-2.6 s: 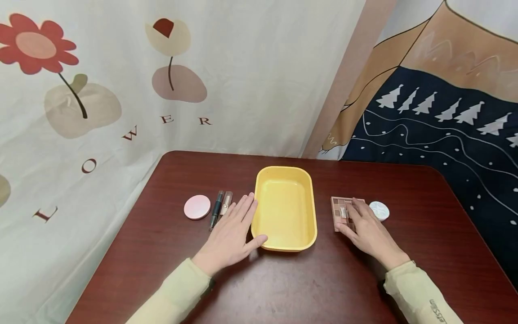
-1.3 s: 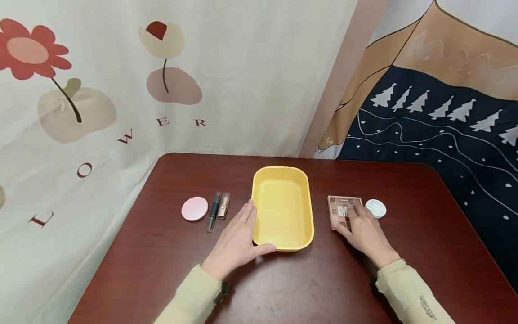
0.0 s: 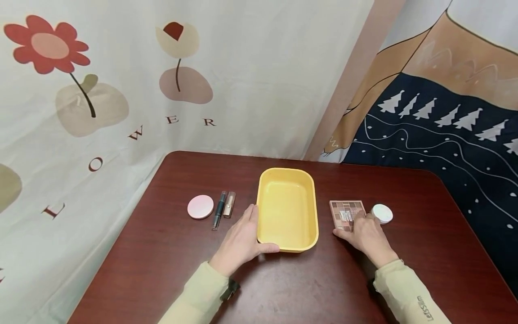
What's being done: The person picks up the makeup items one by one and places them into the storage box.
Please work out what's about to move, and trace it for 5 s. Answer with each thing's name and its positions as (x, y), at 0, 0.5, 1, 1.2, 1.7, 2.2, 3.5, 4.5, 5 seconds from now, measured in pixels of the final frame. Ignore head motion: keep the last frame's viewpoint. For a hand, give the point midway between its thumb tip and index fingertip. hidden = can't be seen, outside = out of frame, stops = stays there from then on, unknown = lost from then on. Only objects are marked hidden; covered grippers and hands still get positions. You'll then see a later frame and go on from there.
square eyeshadow palette: (348, 217) (348, 215) (346, 209) (344, 208) (337, 207) (329, 206) (306, 210) (291, 214) (288, 217)
right hand: (342, 227) (345, 221) (344, 215) (342, 212) (334, 213) (326, 213) (306, 216) (292, 218) (287, 221)

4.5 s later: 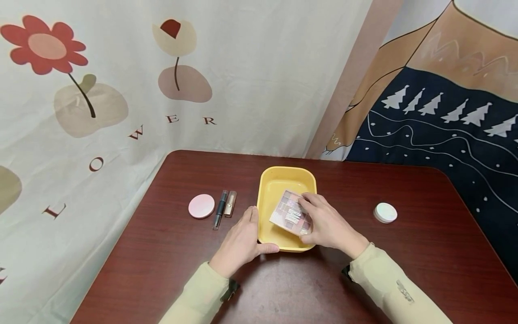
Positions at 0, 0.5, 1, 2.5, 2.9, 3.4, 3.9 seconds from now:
square eyeshadow palette: (292, 213) (288, 216) (285, 223) (282, 227) stops
right hand: (293, 217) (288, 220) (283, 226) (280, 230) (278, 227) (283, 222) (291, 214)

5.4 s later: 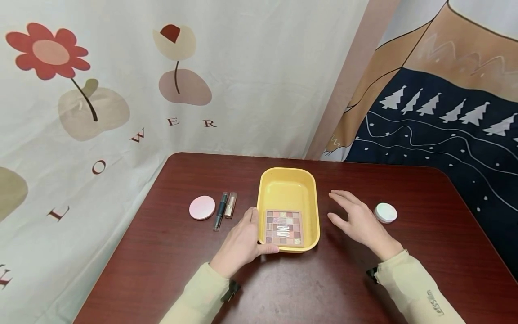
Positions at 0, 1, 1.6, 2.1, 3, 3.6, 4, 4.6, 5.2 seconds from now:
small white round compact: (385, 212) (385, 212) (385, 212) (385, 212) (384, 212) (385, 212) (380, 212) (357, 203) (340, 198)
right hand: (323, 205) (339, 201) (354, 199) (367, 200) (378, 211) (379, 212) (374, 211) (352, 202) (334, 197)

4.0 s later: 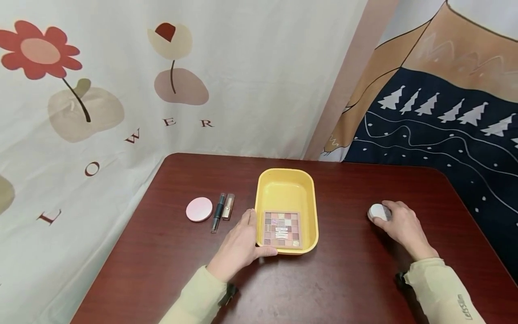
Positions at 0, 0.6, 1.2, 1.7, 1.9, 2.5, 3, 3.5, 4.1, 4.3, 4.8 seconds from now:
small white round compact: (379, 213) (356, 205) (340, 200) (330, 198) (326, 197) (316, 196) (309, 196) (302, 196) (296, 197) (295, 199) (292, 201)
right hand: (373, 212) (351, 203) (333, 198) (322, 197) (318, 196) (307, 195) (300, 196) (292, 197) (287, 198) (285, 200) (281, 203)

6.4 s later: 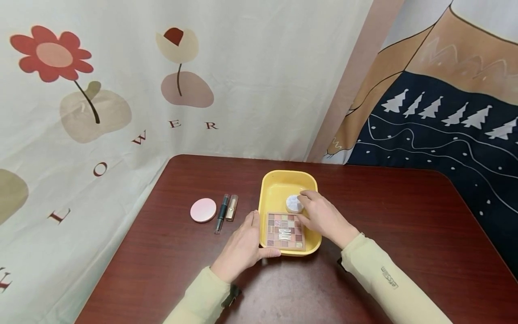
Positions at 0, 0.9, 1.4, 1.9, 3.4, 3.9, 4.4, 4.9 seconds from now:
left hand: (263, 234) (264, 234) (264, 234) (263, 233) (240, 213) (220, 209) (208, 210) (202, 211)
right hand: (290, 207) (302, 216) (303, 226) (303, 230) stops

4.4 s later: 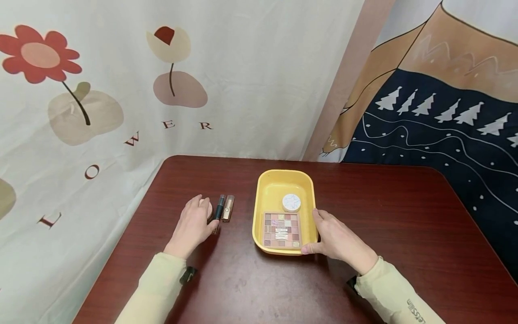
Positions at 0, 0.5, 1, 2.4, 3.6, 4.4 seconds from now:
pink round compact: (205, 209) (201, 209) (201, 209) (201, 209) (217, 204) (232, 203)
left hand: (203, 211) (197, 212) (194, 212) (192, 209) (209, 204) (224, 203)

